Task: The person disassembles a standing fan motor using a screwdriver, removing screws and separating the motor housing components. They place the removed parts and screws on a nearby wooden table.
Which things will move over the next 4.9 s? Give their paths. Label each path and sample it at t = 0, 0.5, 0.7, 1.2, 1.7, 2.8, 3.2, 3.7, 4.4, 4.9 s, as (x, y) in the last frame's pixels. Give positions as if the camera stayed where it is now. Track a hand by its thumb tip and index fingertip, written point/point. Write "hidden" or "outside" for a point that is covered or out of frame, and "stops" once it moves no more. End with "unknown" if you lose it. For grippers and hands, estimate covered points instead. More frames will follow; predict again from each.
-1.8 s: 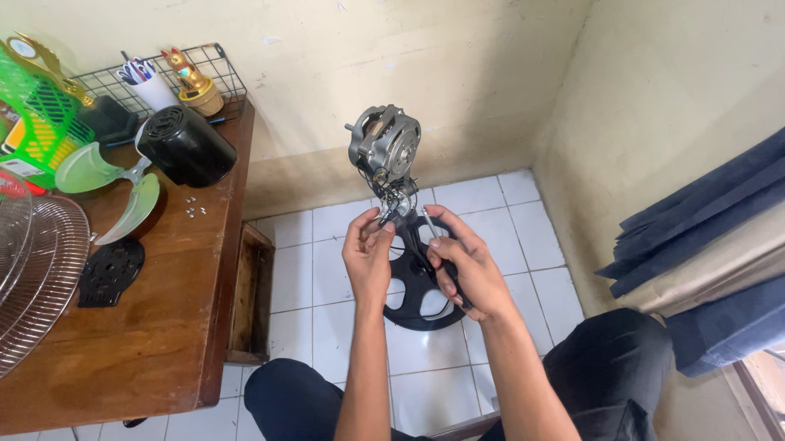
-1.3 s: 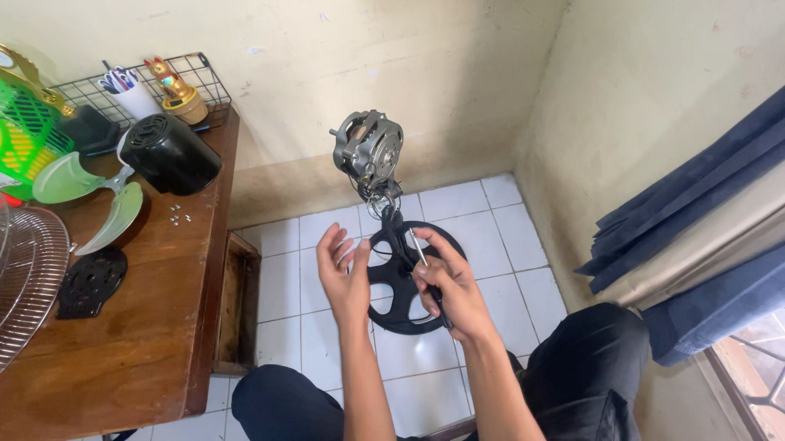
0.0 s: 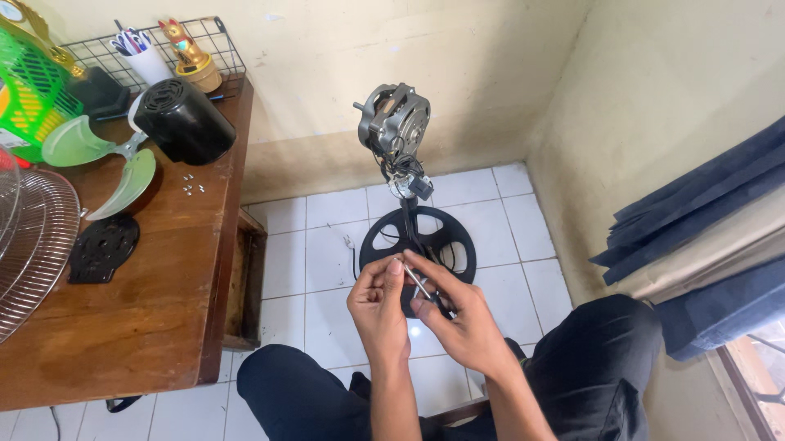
black-handled screwdriver: (433, 298) (453, 293) (454, 297) (461, 299) (462, 302) (472, 305) (468, 306) (465, 305) (467, 314) (464, 321)
small silver screw: (401, 258) (412, 283) (417, 288) (423, 287) (419, 285) (429, 295) (430, 296) (431, 293) (417, 299) (422, 297)
left hand: (398, 265)/(402, 260) (410, 290)/(404, 281) (412, 296)/(409, 285) (418, 296)/(416, 284) (416, 286)/(412, 279) (424, 296)/(419, 288) (428, 301)/(422, 291) (428, 297)/(424, 288) (414, 298)/(411, 296) (421, 306)/(424, 304)
right hand: (421, 308)/(413, 256) (421, 290)/(418, 284) (420, 296)/(418, 288) (427, 295)/(426, 289) (424, 295)/(422, 285) (439, 295)/(431, 295) (440, 295)/(433, 303) (439, 292)/(432, 300) (426, 305)/(427, 296) (430, 307)/(428, 299)

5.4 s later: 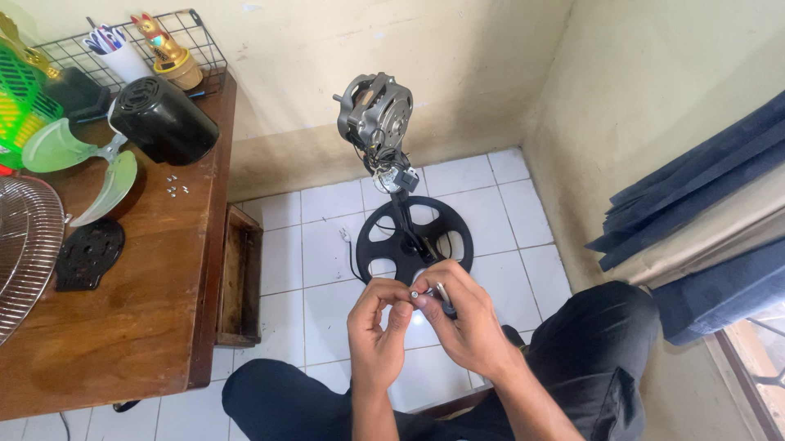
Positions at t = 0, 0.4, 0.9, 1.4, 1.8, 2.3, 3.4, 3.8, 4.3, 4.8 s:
black-handled screwdriver: (448, 306) (455, 282) (457, 271) (461, 265) (443, 269) (426, 259) (313, 272) (253, 220) (228, 195) (230, 200)
small silver screw: (415, 294) (421, 275) (421, 259) (424, 255) (406, 262) (378, 250) (220, 264) (154, 240) (180, 210) (185, 200)
left hand: (411, 300)/(410, 299) (422, 289)/(410, 276) (416, 260)/(412, 257) (413, 265)/(413, 255) (404, 270)/(399, 257) (375, 252)/(370, 248) (255, 264)/(242, 263) (181, 242)/(173, 243) (196, 213)/(192, 214) (201, 207)/(197, 205)
right hand: (418, 299)/(420, 288) (428, 278)/(430, 265) (429, 263)/(432, 252) (427, 254)/(430, 254) (414, 263)/(407, 265) (391, 259)/(387, 251) (283, 286)/(267, 257) (223, 235)/(216, 224) (213, 212)/(212, 195) (211, 214)/(212, 190)

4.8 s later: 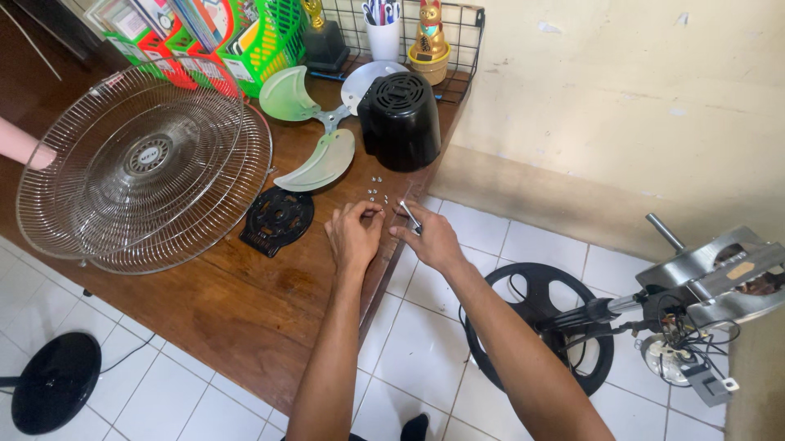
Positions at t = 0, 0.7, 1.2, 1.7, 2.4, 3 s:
black-handled screwdriver: (415, 223) (419, 221) (420, 222) (420, 223) (419, 223) (461, 277)
small silver screw: (379, 209) (371, 199) stops
left hand: (381, 214)/(379, 209) (373, 205)/(367, 202) (374, 196)/(369, 195) (383, 216)/(374, 211) (386, 219)/(373, 202) (379, 263)/(362, 238)
right hand: (391, 230)/(400, 202) (394, 229)/(403, 199) (394, 232)/(403, 201) (394, 229)/(404, 201) (395, 233)/(403, 203) (439, 276)/(444, 266)

